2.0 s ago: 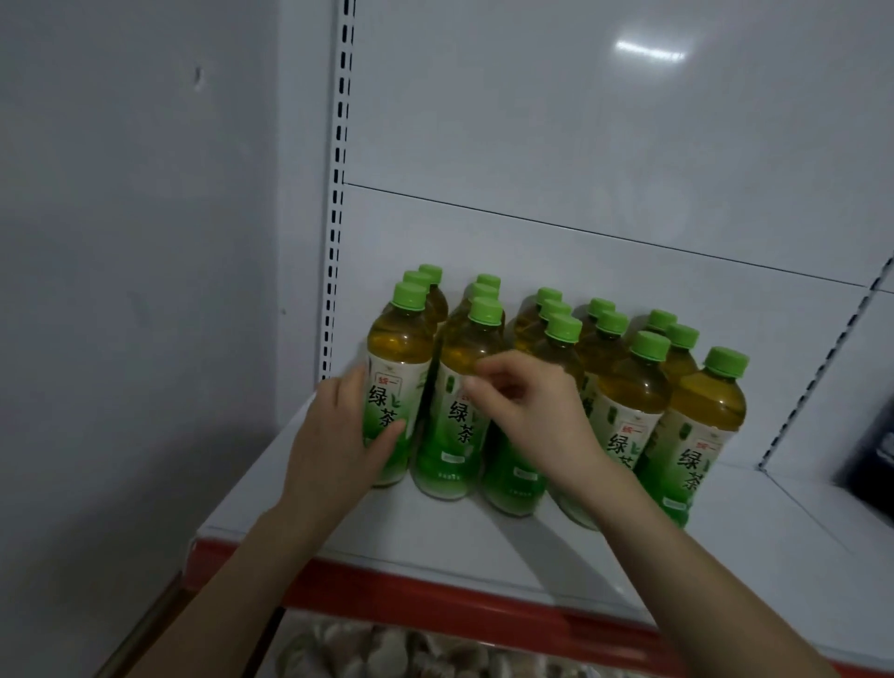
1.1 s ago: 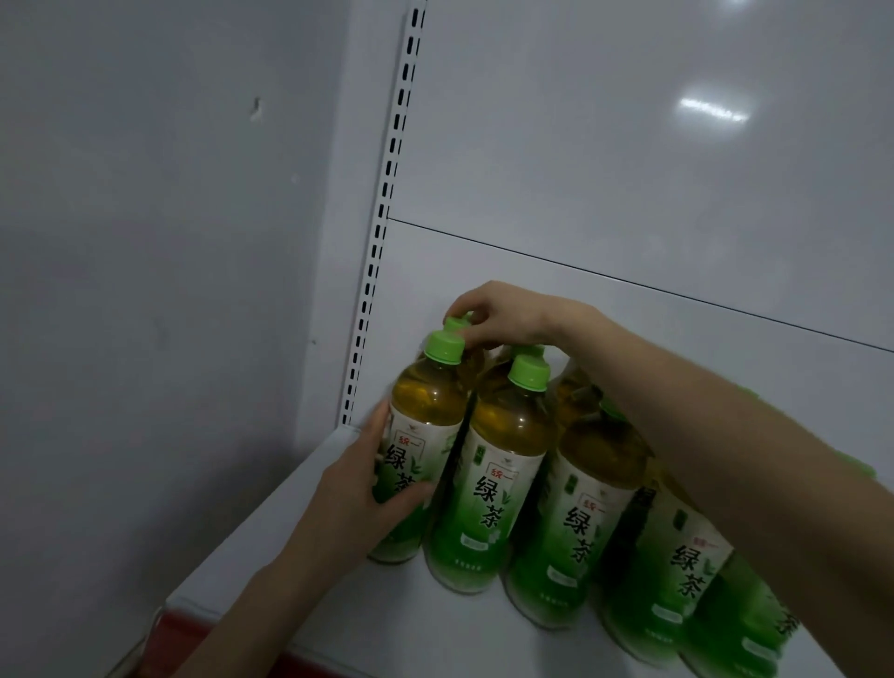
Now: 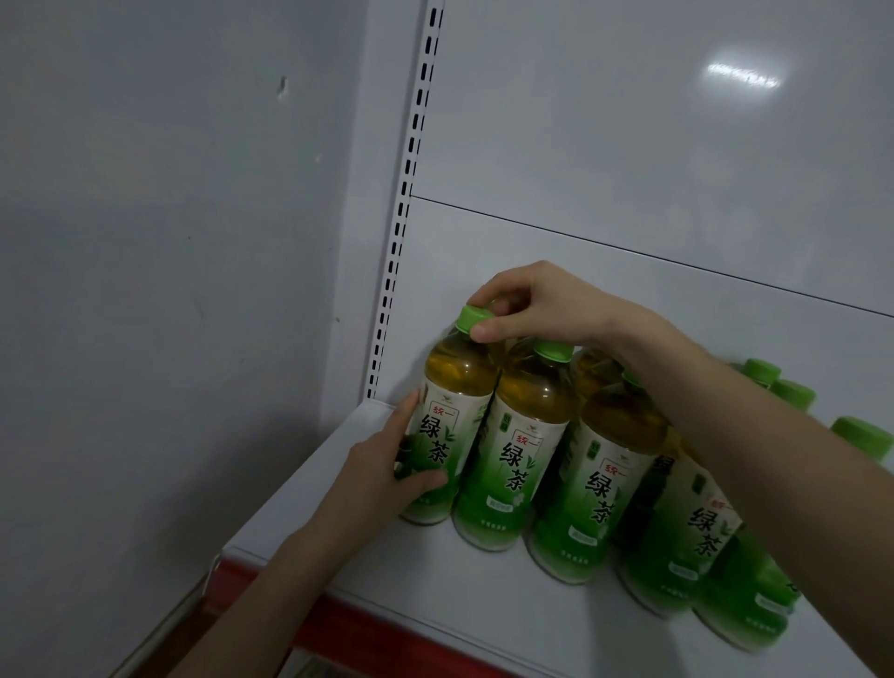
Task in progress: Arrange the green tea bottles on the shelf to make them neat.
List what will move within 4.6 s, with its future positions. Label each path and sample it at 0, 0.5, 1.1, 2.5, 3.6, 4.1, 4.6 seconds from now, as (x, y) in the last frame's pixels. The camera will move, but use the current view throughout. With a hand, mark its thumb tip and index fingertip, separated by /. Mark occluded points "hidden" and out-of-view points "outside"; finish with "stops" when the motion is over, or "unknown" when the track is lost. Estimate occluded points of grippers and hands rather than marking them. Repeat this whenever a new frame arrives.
green tea bottle: (611, 374) (611, 374) (611, 374) (611, 374) (594, 372) (587, 367) (587, 367)
left hand: (446, 470)/(421, 382) (499, 478)/(478, 434) (524, 524)/(491, 449) (592, 516)/(563, 456) (625, 561)/(584, 474) (625, 534)/(586, 444) (628, 544)/(586, 451)
right hand: (466, 331)/(461, 309) (557, 314)/(558, 310) (555, 334)/(535, 313) (643, 329)/(644, 317) (618, 355)/(613, 336) (638, 309)/(635, 311) (620, 332)/(610, 317)

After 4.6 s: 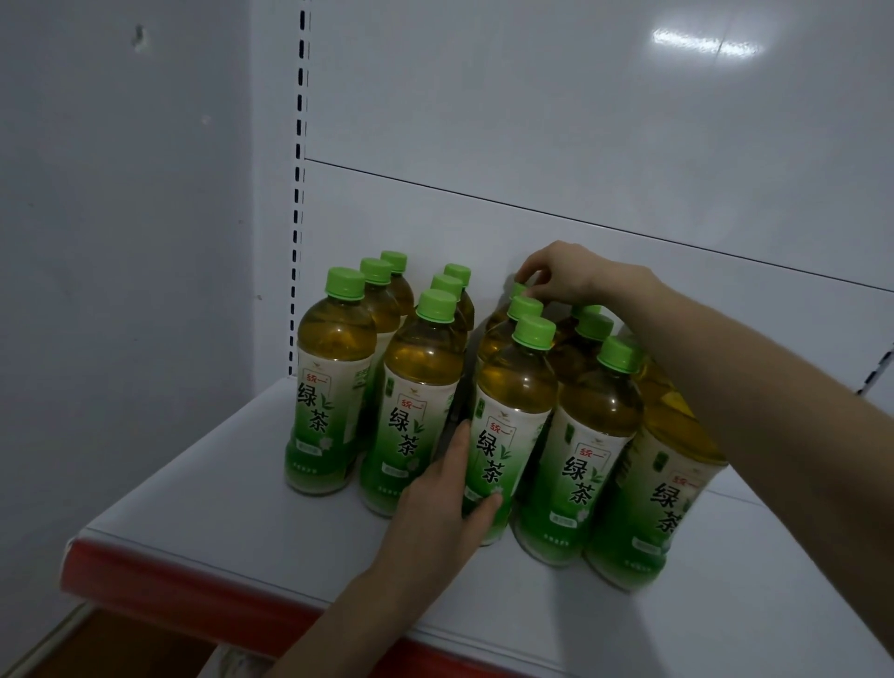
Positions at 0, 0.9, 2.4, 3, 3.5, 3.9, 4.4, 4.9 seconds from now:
left hand: (505, 497)/(473, 411) (504, 487)/(466, 407) (590, 499)/(534, 408) (585, 514)/(535, 448) (585, 512)/(537, 446) (583, 508)/(535, 449) (578, 492)/(541, 414) (578, 515)/(535, 451)
right hand: (521, 293)/(516, 279) (525, 313)/(522, 318) (604, 331)/(582, 312) (588, 303)/(584, 294) (581, 312)/(571, 299) (613, 292)/(605, 290) (615, 339)/(609, 348) (593, 332)/(576, 313)

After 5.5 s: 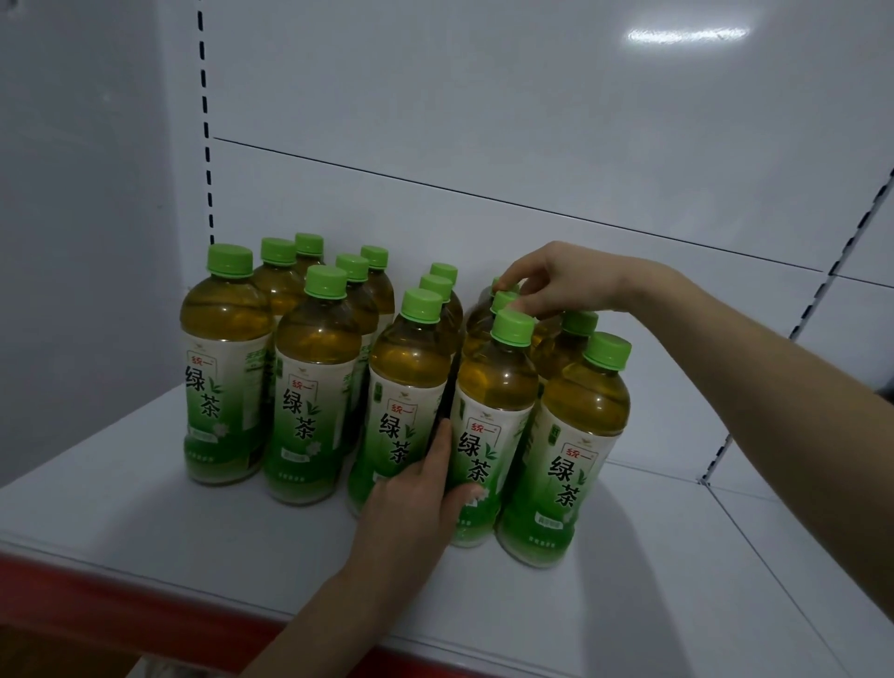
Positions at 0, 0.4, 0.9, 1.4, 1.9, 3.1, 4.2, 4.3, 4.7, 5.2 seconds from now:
green tea bottle: (485, 331) (511, 317) stops
left hand: (478, 485)/(445, 430) (483, 467)/(450, 421) (481, 481)/(444, 435) (510, 495)/(488, 459) (557, 538)/(525, 448) (551, 535)/(526, 446) (571, 523)/(536, 437) (571, 524)/(536, 440) (570, 522)/(535, 436) (565, 510)/(538, 429)
right hand: (500, 309)/(488, 293) (499, 293)/(494, 281) (498, 289)/(497, 279) (590, 269)/(588, 271) (576, 342)/(569, 306) (639, 316)/(624, 307) (574, 309)/(564, 293) (573, 306)/(564, 291) (626, 289)/(616, 281) (620, 406)/(612, 371)

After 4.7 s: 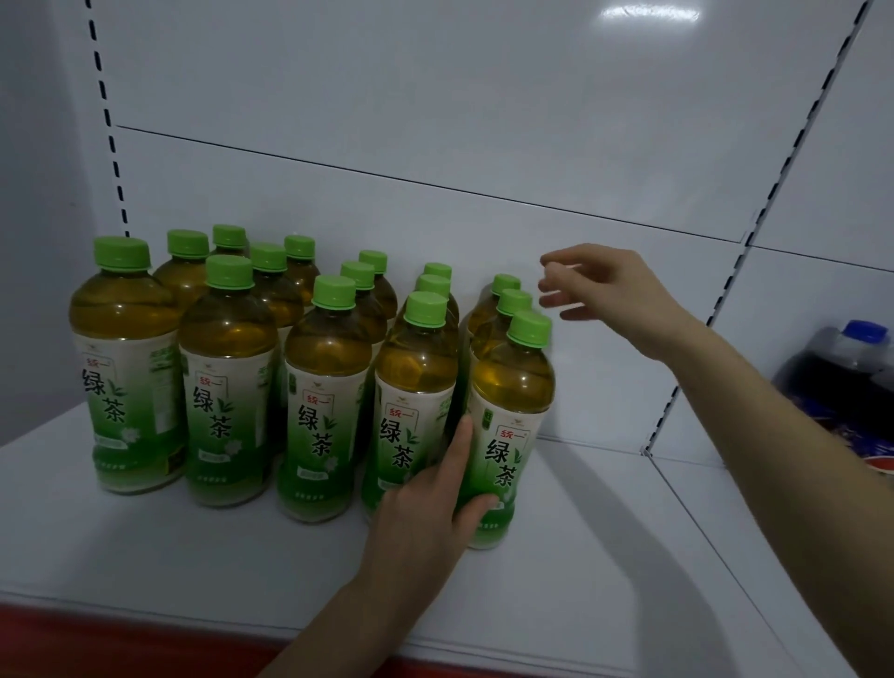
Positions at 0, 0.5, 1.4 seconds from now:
left hand: (496, 501)/(464, 419) (491, 489)/(465, 411) (459, 507)/(450, 458)
right hand: (545, 267)/(537, 260) (535, 382)/(527, 348) (535, 447)/(525, 401)

